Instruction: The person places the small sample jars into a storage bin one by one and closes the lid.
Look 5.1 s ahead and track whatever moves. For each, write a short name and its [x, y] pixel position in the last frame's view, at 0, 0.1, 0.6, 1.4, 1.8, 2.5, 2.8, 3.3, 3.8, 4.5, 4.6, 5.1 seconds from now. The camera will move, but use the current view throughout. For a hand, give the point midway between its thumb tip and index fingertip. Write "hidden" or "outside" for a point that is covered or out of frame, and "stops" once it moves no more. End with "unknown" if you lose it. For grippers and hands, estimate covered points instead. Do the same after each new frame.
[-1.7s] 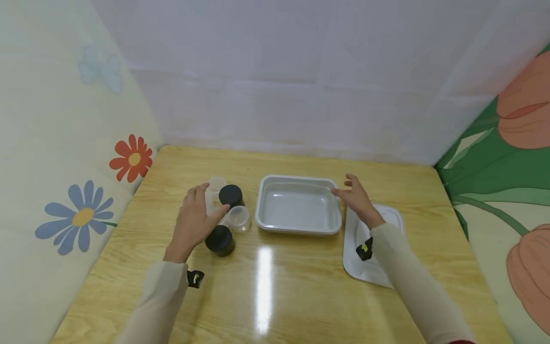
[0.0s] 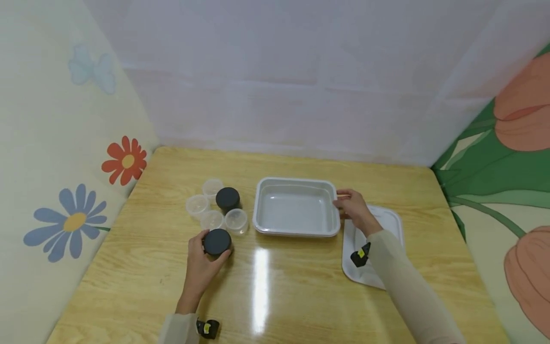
black-lidded sample jar: [217, 244] [218, 243] [220, 238] [232, 225] [245, 214] [265, 200] [276, 196] [298, 193] [311, 195] [317, 197] stops
left hand: [209, 241] [209, 241] [212, 235] [225, 222] [238, 211] [258, 197] [270, 192] [291, 189] [302, 193] [308, 196] [307, 196] [305, 199]

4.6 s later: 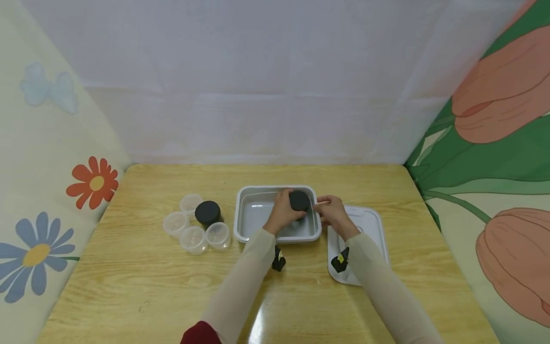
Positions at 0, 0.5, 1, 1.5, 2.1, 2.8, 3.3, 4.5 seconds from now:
left hand: [290, 202] [288, 205] [284, 207] [270, 200] [231, 200] [206, 211] [194, 223] [182, 242]

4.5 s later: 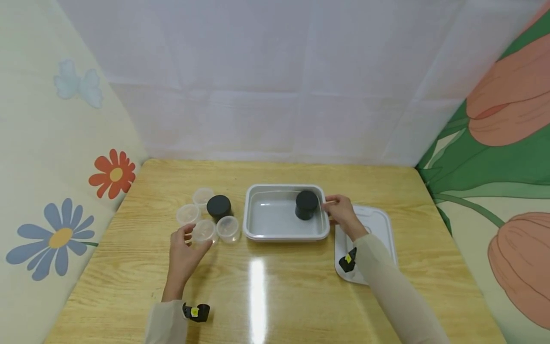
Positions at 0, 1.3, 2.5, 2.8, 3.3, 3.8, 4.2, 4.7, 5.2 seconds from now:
clear plastic sample jar: [205, 232] [205, 232] [202, 231] [202, 227] [202, 224] [204, 219] [210, 215] [223, 210] [239, 205]
left hand: [193, 233] [196, 230] [195, 229] [194, 226] [195, 222] [197, 218] [203, 213] [216, 207] [232, 203]

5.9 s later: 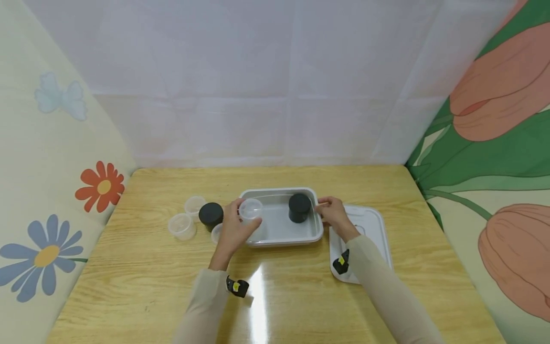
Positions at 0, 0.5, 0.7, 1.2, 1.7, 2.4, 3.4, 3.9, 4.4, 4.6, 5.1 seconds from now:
clear plastic sample jar: [251, 210] [265, 211] [272, 211] [282, 218] [289, 222] [295, 224] [300, 227] stops
left hand: [244, 209] [258, 210] [265, 211] [275, 219] [281, 222] [288, 226] [290, 230] [286, 228] [279, 225] [275, 222] [265, 215]

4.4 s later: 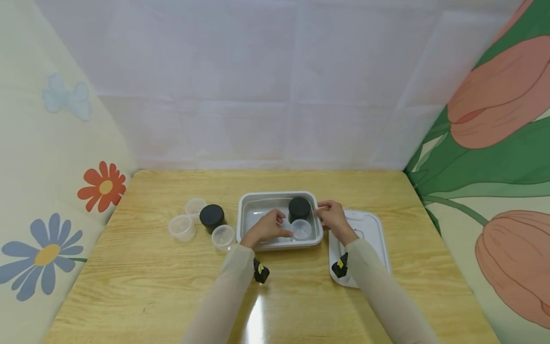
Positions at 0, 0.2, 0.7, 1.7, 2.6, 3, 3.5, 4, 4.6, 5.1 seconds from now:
left hand: [279, 227] [275, 224] [265, 217] [233, 215] [207, 230] [210, 234] [212, 237] stops

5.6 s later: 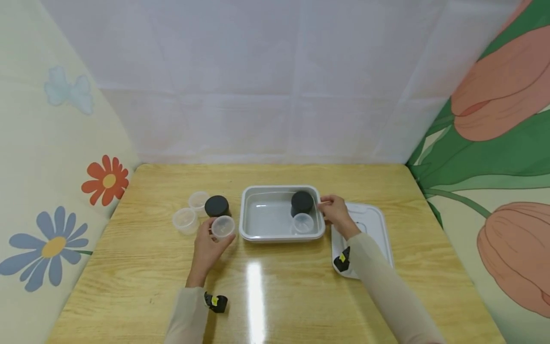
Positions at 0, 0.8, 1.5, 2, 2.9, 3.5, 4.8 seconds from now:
clear plastic sample jar: [223, 228] [225, 216] [228, 206] [239, 199] [264, 196] [276, 198] [281, 204]
left hand: [216, 227] [217, 215] [221, 204] [233, 198] [257, 194] [269, 197] [273, 205]

